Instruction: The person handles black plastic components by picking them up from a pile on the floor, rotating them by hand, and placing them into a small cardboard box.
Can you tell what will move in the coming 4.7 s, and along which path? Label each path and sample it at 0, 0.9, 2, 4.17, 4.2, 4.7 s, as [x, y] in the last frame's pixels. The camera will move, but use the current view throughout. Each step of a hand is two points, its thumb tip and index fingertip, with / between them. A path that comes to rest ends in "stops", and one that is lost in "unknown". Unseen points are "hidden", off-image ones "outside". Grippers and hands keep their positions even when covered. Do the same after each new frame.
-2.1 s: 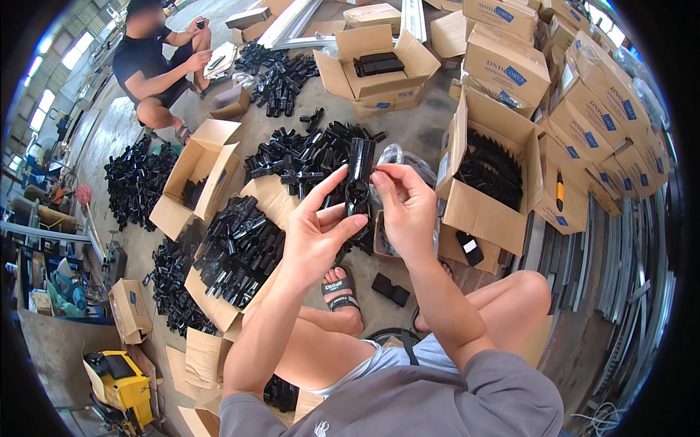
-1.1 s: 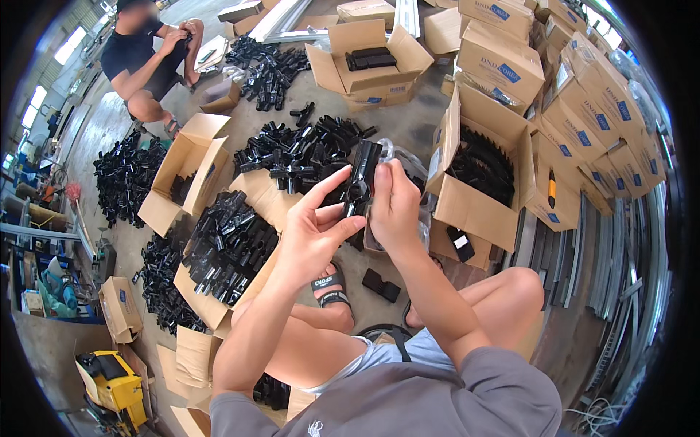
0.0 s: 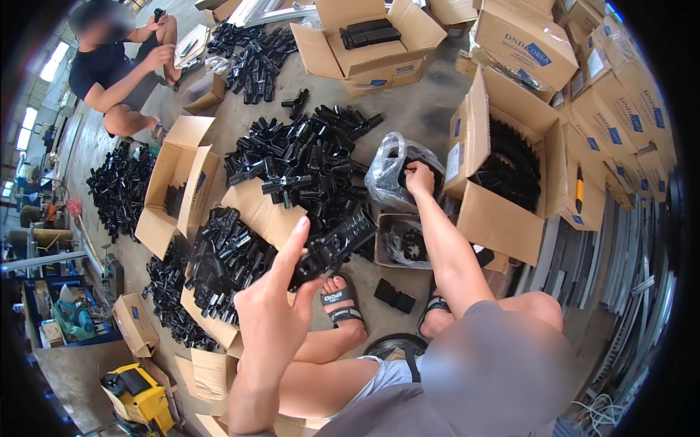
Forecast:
black tube joint connector: [334, 247] [326, 245] [315, 277] [326, 267] [326, 266] [320, 243]
left hand: [315, 285]/[300, 225] [320, 279]/[293, 213] [318, 279]/[287, 216] [332, 278]/[307, 229] [332, 278]/[307, 230] [317, 276]/[283, 266]
right hand: [409, 170]/[412, 165] [415, 177]/[416, 166] [324, 280]/[322, 279] [329, 278]/[327, 273] [329, 279]/[327, 273] [407, 195]/[407, 202]

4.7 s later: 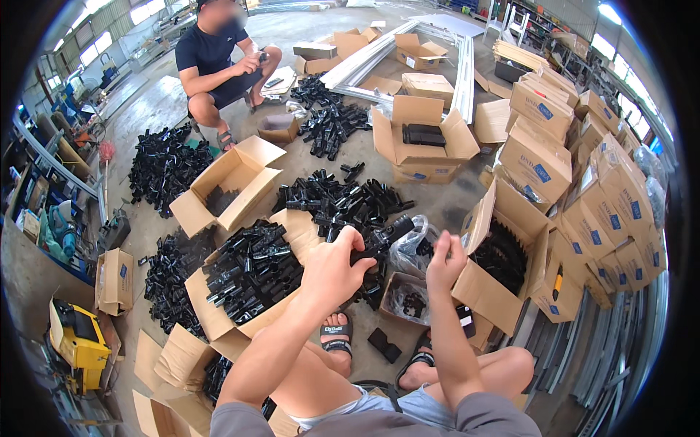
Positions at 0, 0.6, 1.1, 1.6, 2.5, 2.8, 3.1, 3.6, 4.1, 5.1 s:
black tube joint connector: [382, 240] [370, 206] [365, 198] [372, 206] [376, 209] [380, 210] [383, 208] [381, 206] [389, 212] hidden
left hand: [369, 263]/[352, 248] [364, 234]/[352, 231] [360, 226]/[351, 224] [368, 237]/[354, 230] [370, 245]/[354, 234] [373, 246]/[357, 230] [375, 245]/[358, 234] [373, 243]/[358, 234] [378, 245]/[363, 237] [309, 243]/[296, 233]
right hand: [430, 240]/[427, 246] [406, 314]/[410, 309] [408, 294]/[412, 290] [385, 239]/[389, 225] [383, 239]/[387, 231] [383, 239]/[388, 236] [386, 235]/[389, 240] [385, 236]/[391, 231] [389, 237]/[390, 241] [387, 264]/[375, 286]

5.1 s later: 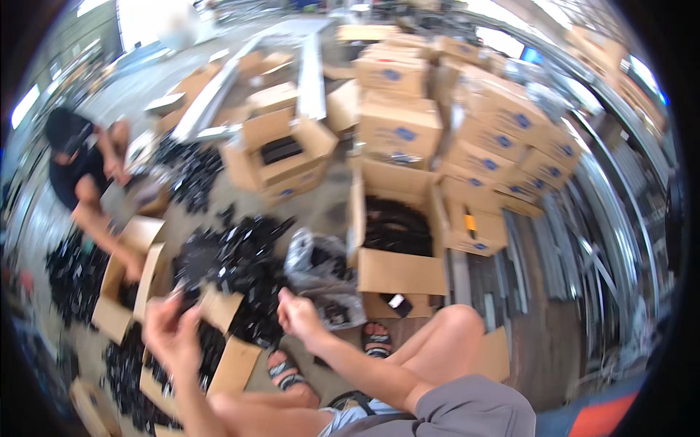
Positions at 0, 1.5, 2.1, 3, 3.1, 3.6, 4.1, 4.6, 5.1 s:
black tube joint connector: hidden [332, 357] [331, 347] [289, 285] [294, 278] [308, 278] [287, 270] [288, 276] [290, 281]
left hand: [195, 308]/[181, 304] outside [200, 428]/[188, 423] [284, 314]/[266, 306] [291, 308]/[277, 298] [292, 305]/[289, 299] [296, 305]/[294, 293] [301, 309]/[299, 296] [303, 313]/[298, 298]
right hand: [284, 292]/[283, 317] [338, 354]/[340, 350] [337, 351]/[340, 345] [284, 296]/[285, 295] [292, 290]/[293, 289] [310, 272]/[303, 277] [297, 271]/[283, 274] [295, 282]/[283, 276] [297, 276]/[287, 264]

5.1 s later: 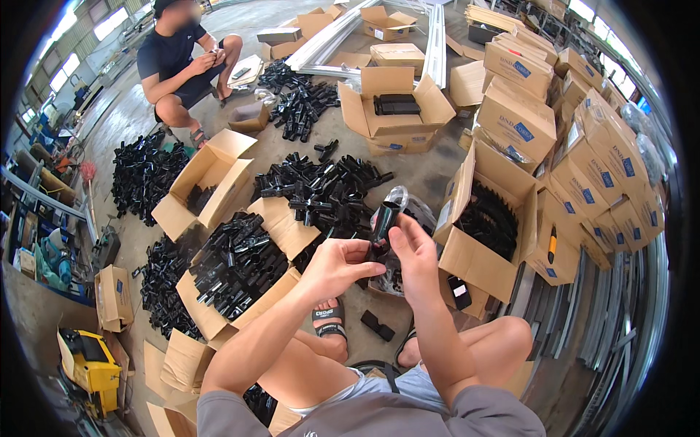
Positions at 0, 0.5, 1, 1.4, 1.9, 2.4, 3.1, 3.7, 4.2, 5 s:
black tube joint connector: [382, 232] [389, 241] [360, 233] [337, 229] [350, 233] [349, 235] [341, 233] [343, 238] [346, 227] [331, 207]
left hand: [382, 269]/[381, 252] [385, 278]/[378, 260] [351, 257]/[345, 233] [327, 247]/[323, 229] [339, 248]/[334, 230] [338, 248]/[331, 231] [326, 249]/[322, 234] [329, 251]/[326, 237] [330, 247]/[329, 219] [327, 233]/[324, 196]
right hand: [393, 229]/[384, 213] [391, 229]/[391, 212] [432, 195]/[422, 195] [406, 217]/[408, 215] [405, 211]/[406, 212] [402, 212]/[403, 209] [364, 217]/[364, 212] [353, 231]/[355, 228] [378, 216]/[381, 214] [401, 276]/[400, 275]

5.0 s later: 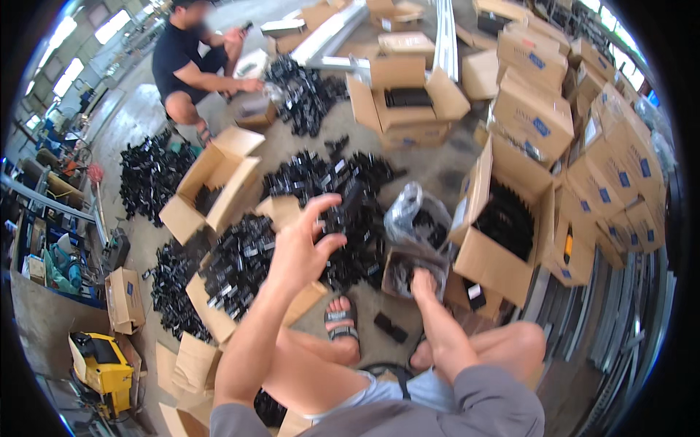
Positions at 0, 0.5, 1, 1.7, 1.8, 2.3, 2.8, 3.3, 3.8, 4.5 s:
black tube joint connector: [343, 213] [350, 206] [350, 194] [359, 203] [360, 203] [366, 205] [369, 211] [362, 213] [339, 211] [347, 219]
left hand: [340, 241]/[336, 202] [346, 233]/[340, 192] [353, 229]/[337, 188] [362, 245]/[346, 195] [363, 245]/[347, 195] [366, 247]/[351, 198] [370, 249]/[356, 199] [347, 249]/[346, 206] [322, 240]/[327, 204] [333, 244]/[319, 192]
right hand: [416, 275]/[415, 274] [413, 274]/[414, 272] [392, 210]/[394, 200] [379, 203]/[380, 194] [379, 201]/[380, 197] [387, 206]/[387, 200] [388, 206]/[387, 206] [416, 199]/[392, 229] [413, 218]/[416, 215] [414, 205]/[415, 199]

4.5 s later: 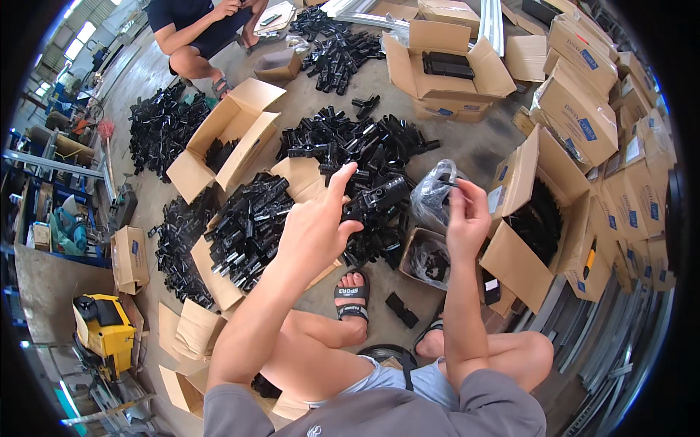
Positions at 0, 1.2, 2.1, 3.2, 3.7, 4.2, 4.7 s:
black tube joint connector: [377, 201] [365, 218] [344, 178] [359, 185] [370, 178] [372, 181] [377, 183]
left hand: [356, 227]/[346, 165] [366, 240]/[354, 177] [341, 215]/[350, 189] [366, 235]/[343, 218] [377, 235]/[351, 217] [379, 233]/[352, 215] [383, 235]/[357, 215]
right hand: [453, 190]/[454, 184] [372, 233]/[371, 226] [435, 267]/[433, 262] [393, 234]/[391, 213] [392, 225]/[398, 201] [398, 225]/[400, 206] [406, 231]/[409, 217]

